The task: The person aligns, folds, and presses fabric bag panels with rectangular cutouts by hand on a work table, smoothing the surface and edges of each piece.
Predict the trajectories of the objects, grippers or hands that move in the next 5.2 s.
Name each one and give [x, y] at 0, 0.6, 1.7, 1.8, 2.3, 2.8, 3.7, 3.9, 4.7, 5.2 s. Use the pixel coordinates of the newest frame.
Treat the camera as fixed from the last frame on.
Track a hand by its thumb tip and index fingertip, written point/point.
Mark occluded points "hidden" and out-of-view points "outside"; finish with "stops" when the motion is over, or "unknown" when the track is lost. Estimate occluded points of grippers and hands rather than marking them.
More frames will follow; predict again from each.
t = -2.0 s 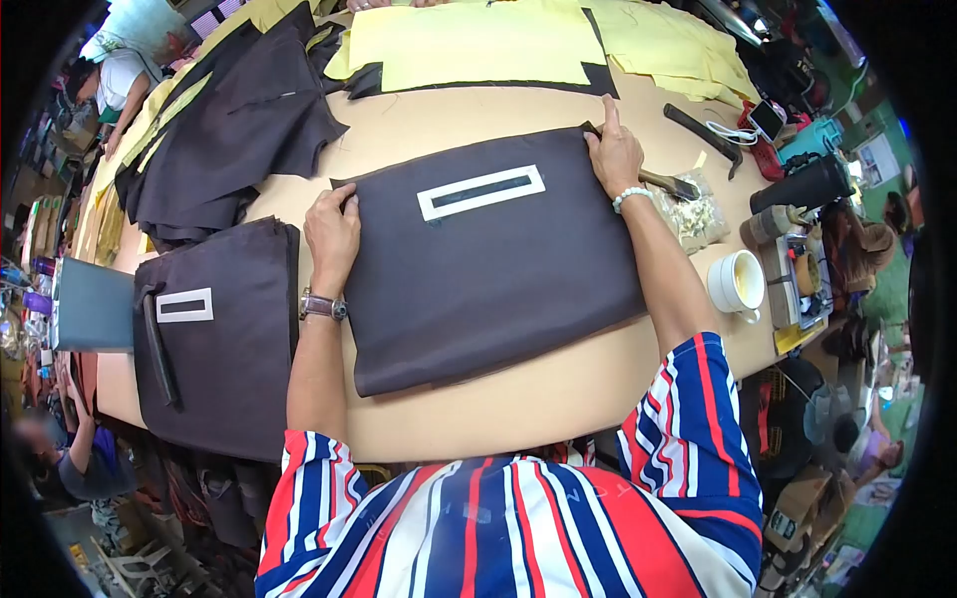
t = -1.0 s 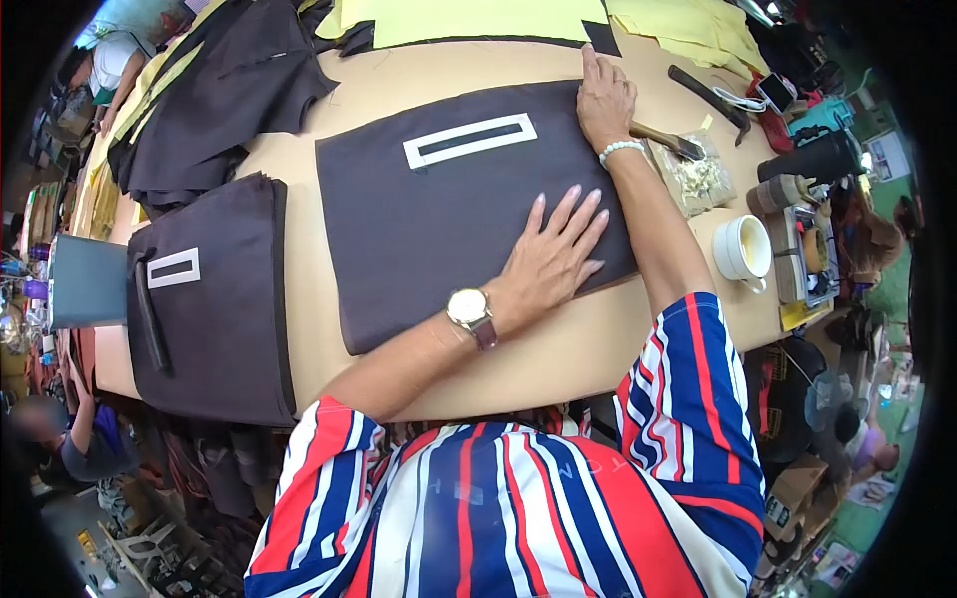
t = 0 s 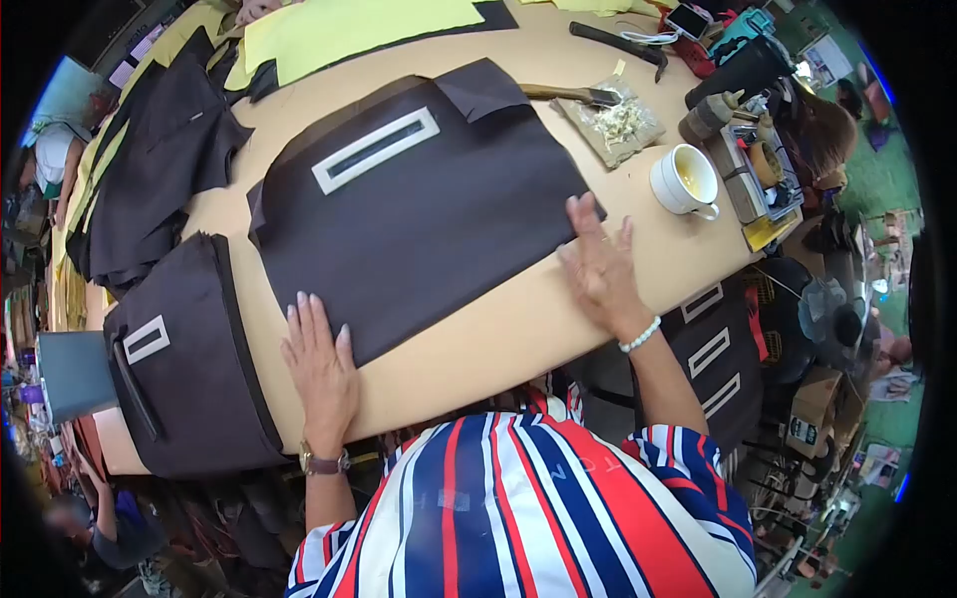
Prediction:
dark brown fabric panel with white rectangular frame: [419, 212] [414, 214] [697, 229] [721, 308] [718, 437] [691, 366] [684, 348] stops
dark brown fabric panel with white rectangular frame: [187, 359] [187, 359] [187, 359] [187, 359] [187, 359] [187, 359] [187, 359] [187, 359] [187, 359] [183, 383]
left hand: [341, 334]/[314, 298] [291, 215]/[254, 221] [369, 300]/[422, 200] [558, 332]/[625, 275] [691, 423]/[716, 416] [636, 337]/[643, 318] [633, 332]/[617, 333] [666, 365]/[658, 335] [200, 371]/[159, 379] [194, 401]/[148, 377]
right hand: [562, 251]/[588, 195] [503, 110]/[555, 65] [819, 247]/[849, 244] [815, 313]/[834, 308] [783, 423]/[796, 403] [747, 281]/[770, 276] [751, 283]/[768, 301] [772, 294]/[789, 321] [393, 220]/[383, 148] [185, 383]/[166, 279]

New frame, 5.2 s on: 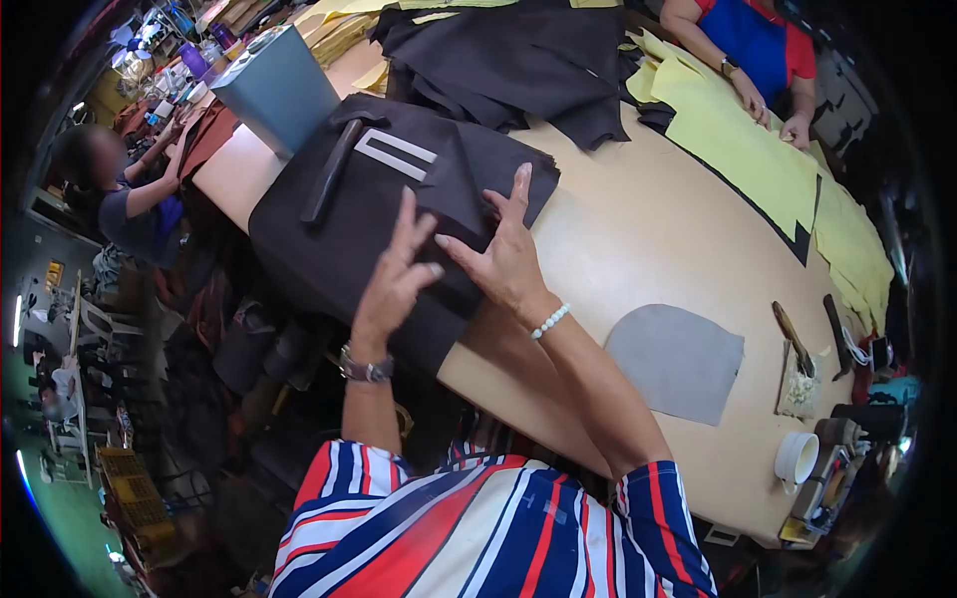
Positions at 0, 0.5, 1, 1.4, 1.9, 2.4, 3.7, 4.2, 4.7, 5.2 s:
dark brown fabric panel with white rectangular frame: [396, 224] [403, 234] [502, 308] [595, 366] [614, 391] [651, 404] [655, 418] [656, 537] [650, 411] [650, 409]
dark metal hammer: [332, 170] [335, 157] [319, 156] [334, 151] [336, 166] stops
left hand: [432, 262]/[404, 191] [341, 164]/[329, 146] [322, 168]/[308, 150] [335, 163]/[322, 148] [562, 270]/[550, 246] [618, 364]/[640, 299] [627, 339]/[647, 314] [623, 503]/[646, 504] [607, 324]/[616, 312] [628, 351]/[614, 312]
right hand: [443, 242]/[532, 166] [486, 203]/[538, 154] [666, 325]/[700, 294] [753, 397]/[783, 378] [736, 437]/[771, 444] [796, 413]/[831, 405] [768, 432]/[802, 430] [748, 560]/[772, 574] [774, 409]/[812, 404] [762, 405]/[800, 392]

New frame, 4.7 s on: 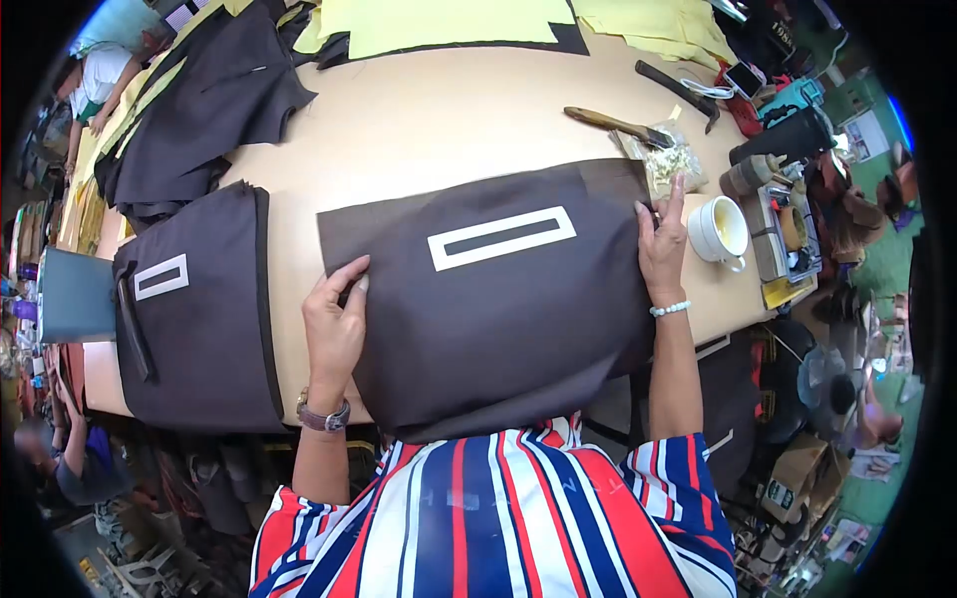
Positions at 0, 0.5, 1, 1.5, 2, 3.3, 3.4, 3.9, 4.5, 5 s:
dark brown fabric panel with white rectangular frame: [501, 306] [504, 299] [520, 292] [517, 296] [493, 300] [480, 299] [479, 302] [494, 301] [522, 293] [505, 300]
left hand: [361, 279]/[363, 261] [407, 281]/[367, 259] [422, 286]/[423, 255] [429, 291]/[423, 255] [433, 294]/[421, 256] [432, 299]/[418, 252] stops
right hand: [643, 206]/[683, 171] [625, 211]/[658, 169] [705, 241]/[730, 235] [758, 214]/[754, 217] [593, 261]/[554, 227] [560, 252]/[540, 203] [552, 253]/[537, 204] [606, 244]/[572, 205] [696, 234]/[723, 232] [736, 274]/[721, 249]

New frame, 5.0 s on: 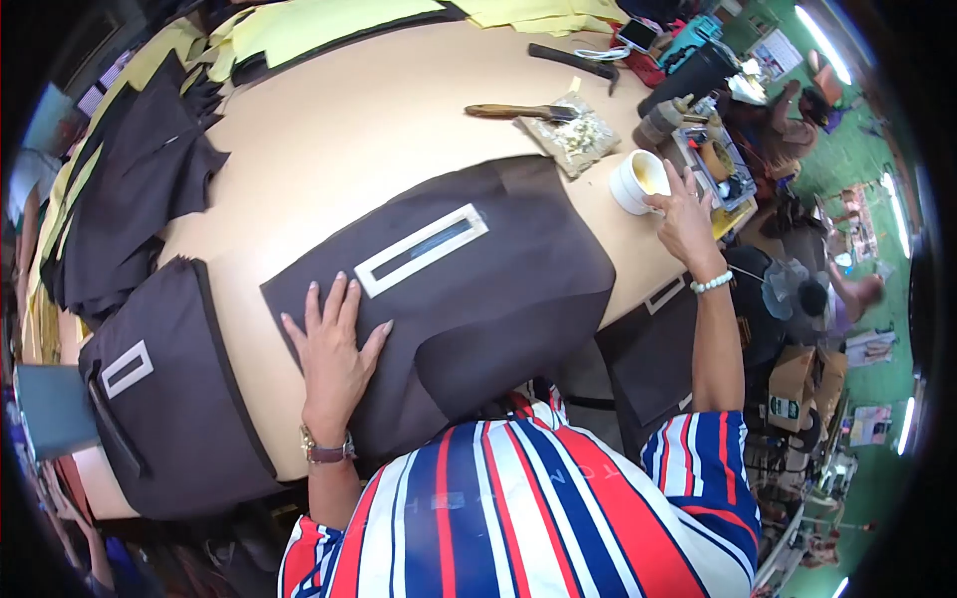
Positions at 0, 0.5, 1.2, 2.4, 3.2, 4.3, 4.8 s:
dark brown fabric panel with white rectangular frame: [449, 306] [437, 305] [428, 309] [418, 322] [426, 315] stops
right hand: [669, 219]/[648, 200] [503, 248]/[469, 216] [498, 237]/[466, 201] [403, 280]/[367, 247] [492, 254]/[468, 216] [393, 292]/[385, 282] [447, 289]/[410, 263]

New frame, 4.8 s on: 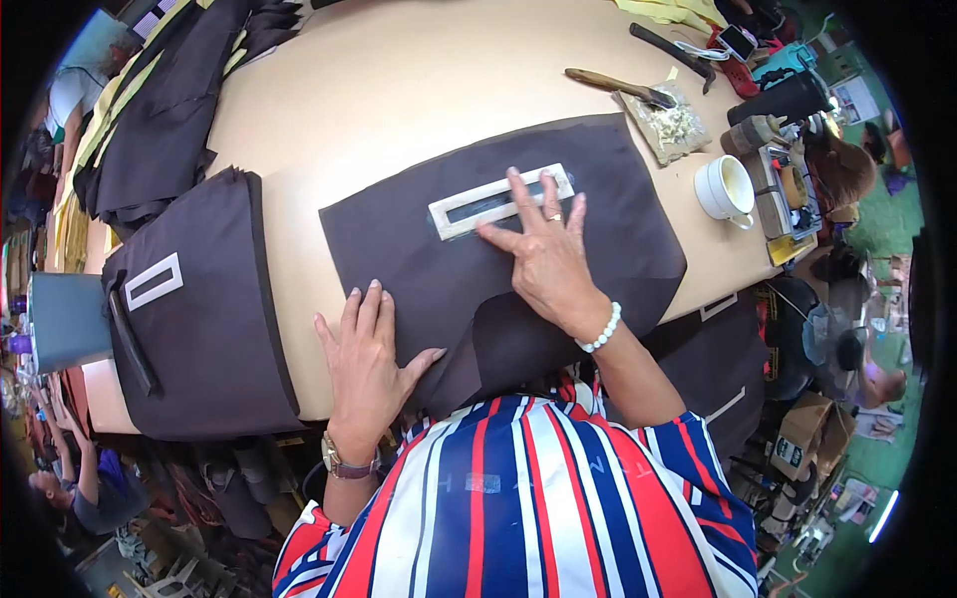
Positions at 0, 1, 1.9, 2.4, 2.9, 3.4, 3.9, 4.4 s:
dark brown fabric panel with white rectangular frame: [496, 269] [544, 236] [537, 287] [473, 204] outside [464, 219] [468, 244] [460, 227]
left hand: [432, 352]/[383, 295] [272, 174]/[234, 132] [424, 308]/[401, 254] [259, 134]/[254, 89] unknown
right hand: [526, 248]/[492, 212] [718, 111]/[713, 84] [692, 237]/[702, 205] [623, 39]/[617, 24] unknown

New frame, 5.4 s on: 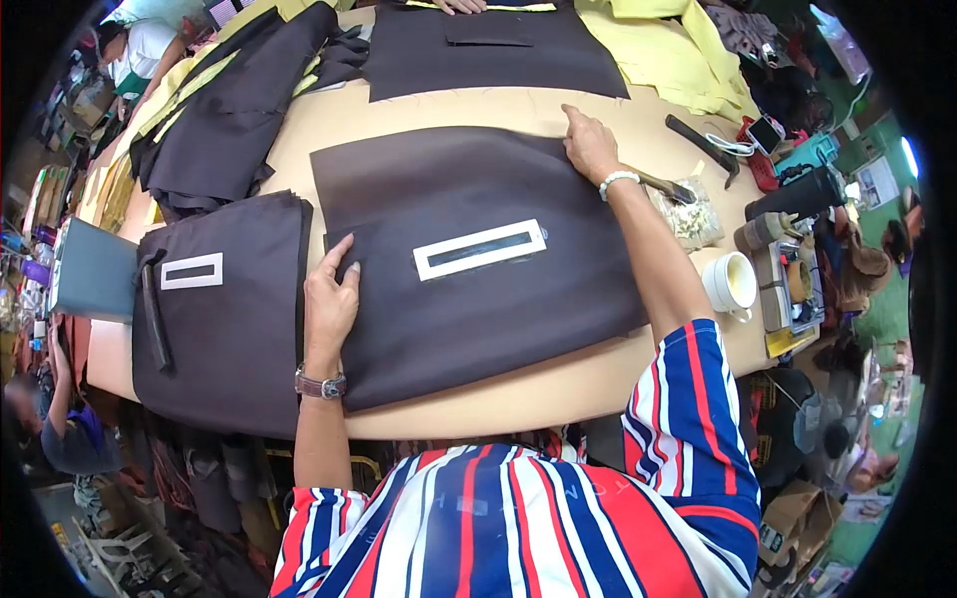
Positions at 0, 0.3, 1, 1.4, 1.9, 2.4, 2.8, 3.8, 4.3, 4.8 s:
dark brown fabric panel with white rectangular frame: [486, 277] [478, 275] [477, 241] [476, 238] [476, 234] [492, 254] [491, 258] [483, 234] [482, 231] [484, 239]
left hand: [354, 264]/[349, 236] [349, 238]/[351, 204] [343, 185]/[343, 164] [341, 176]/[342, 163] [417, 227]/[411, 181] [408, 323]/[389, 280] [464, 173]/[451, 132] [434, 130]/[426, 128] [446, 145]/[427, 131] [438, 142]/[424, 142]
right hand: [569, 129]/[564, 105] [472, 185]/[456, 118] [571, 140]/[576, 91] [568, 130]/[589, 89] [511, 268]/[534, 202] [615, 313]/[657, 267] [609, 256]/[671, 217] [609, 200]/[647, 163] [612, 198]/[646, 162] [622, 200]/[651, 167]

